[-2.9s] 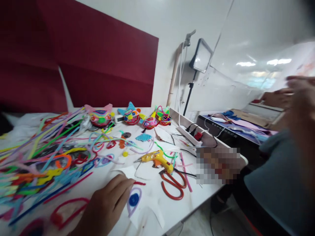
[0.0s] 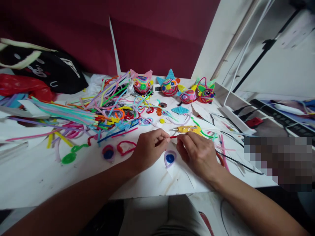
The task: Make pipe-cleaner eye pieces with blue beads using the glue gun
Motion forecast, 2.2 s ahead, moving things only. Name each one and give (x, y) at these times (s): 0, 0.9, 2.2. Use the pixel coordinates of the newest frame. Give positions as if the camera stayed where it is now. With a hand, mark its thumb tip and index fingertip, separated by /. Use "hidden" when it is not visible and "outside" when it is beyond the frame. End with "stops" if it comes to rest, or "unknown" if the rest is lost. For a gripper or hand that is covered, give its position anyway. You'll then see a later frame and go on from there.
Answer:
right hand: (181, 140)/(178, 143) (182, 140)/(178, 141) (192, 165)/(186, 163)

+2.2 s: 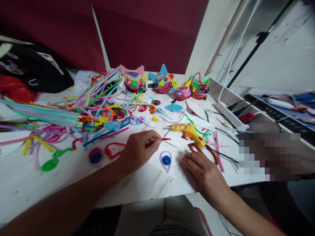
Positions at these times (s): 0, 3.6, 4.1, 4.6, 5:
right hand: (185, 165)/(180, 163) (165, 145)/(165, 145) (165, 145)/(165, 145) (169, 141)/(164, 144) (168, 136)/(168, 141)

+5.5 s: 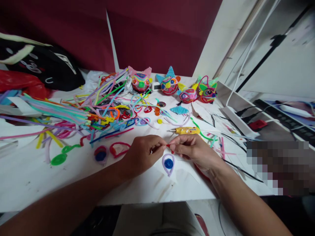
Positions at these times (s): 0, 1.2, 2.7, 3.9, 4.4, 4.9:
short red pipe cleaner: (168, 145) (167, 147) (174, 160) (174, 163) (170, 150) (170, 152)
light blue pipe-cleaner eye piece: (142, 121) (142, 121) (142, 121) (142, 129) stops
left hand: (163, 147)/(165, 149) (164, 149)/(165, 152) (165, 164)/(170, 159) (168, 163)/(165, 165) (164, 149)/(166, 153) (166, 151)/(168, 153)
right hand: (170, 150)/(169, 149) (170, 152)/(169, 153) (163, 112)/(165, 111) (145, 125)/(147, 119) (168, 138)/(174, 144) (168, 158)/(173, 158)

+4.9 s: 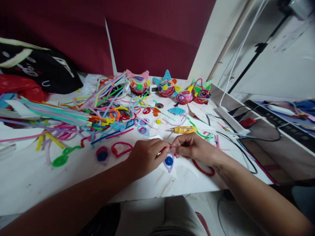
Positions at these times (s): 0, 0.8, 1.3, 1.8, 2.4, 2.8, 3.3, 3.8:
short red pipe cleaner: (170, 147) (170, 148) (171, 151) (170, 153) (170, 152) (170, 154) (170, 154) (167, 155)
left hand: (166, 147)/(168, 150) (166, 148)/(165, 154) (165, 152)/(167, 155) (164, 153)/(166, 156) (164, 153)/(166, 157) (163, 156)/(165, 158) (163, 155)/(164, 157) (162, 138)/(162, 140)
right hand: (169, 154)/(173, 154) (169, 153)/(171, 155) (174, 154)/(174, 157) (175, 156)/(173, 159) (180, 155)/(176, 158) (188, 171)/(182, 168) (191, 176)/(184, 173) (208, 204)/(201, 196)

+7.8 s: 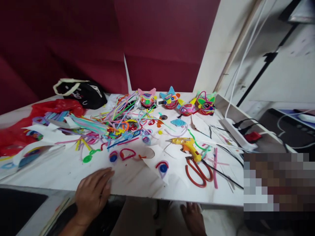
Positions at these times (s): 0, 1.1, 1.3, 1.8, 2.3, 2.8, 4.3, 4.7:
yellow glue gun: (187, 146) (185, 142) (184, 142) (182, 137) stops
red-handled scissors: (196, 168) (196, 168) (196, 168) (196, 168) (196, 168) (192, 165) (181, 156) (180, 154)
left hand: (108, 182)/(113, 173) (162, 149)/(167, 149) (159, 149)/(165, 151) (159, 148)/(165, 150) (160, 150)/(166, 153) (169, 166)/(173, 156) (160, 164)/(165, 164) (159, 165)/(166, 166)

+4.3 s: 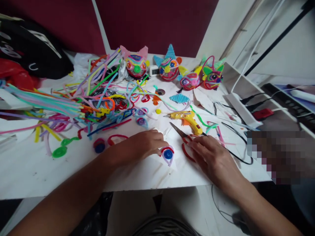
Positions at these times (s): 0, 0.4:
right hand: (191, 150)/(184, 145) (176, 155)/(172, 153)

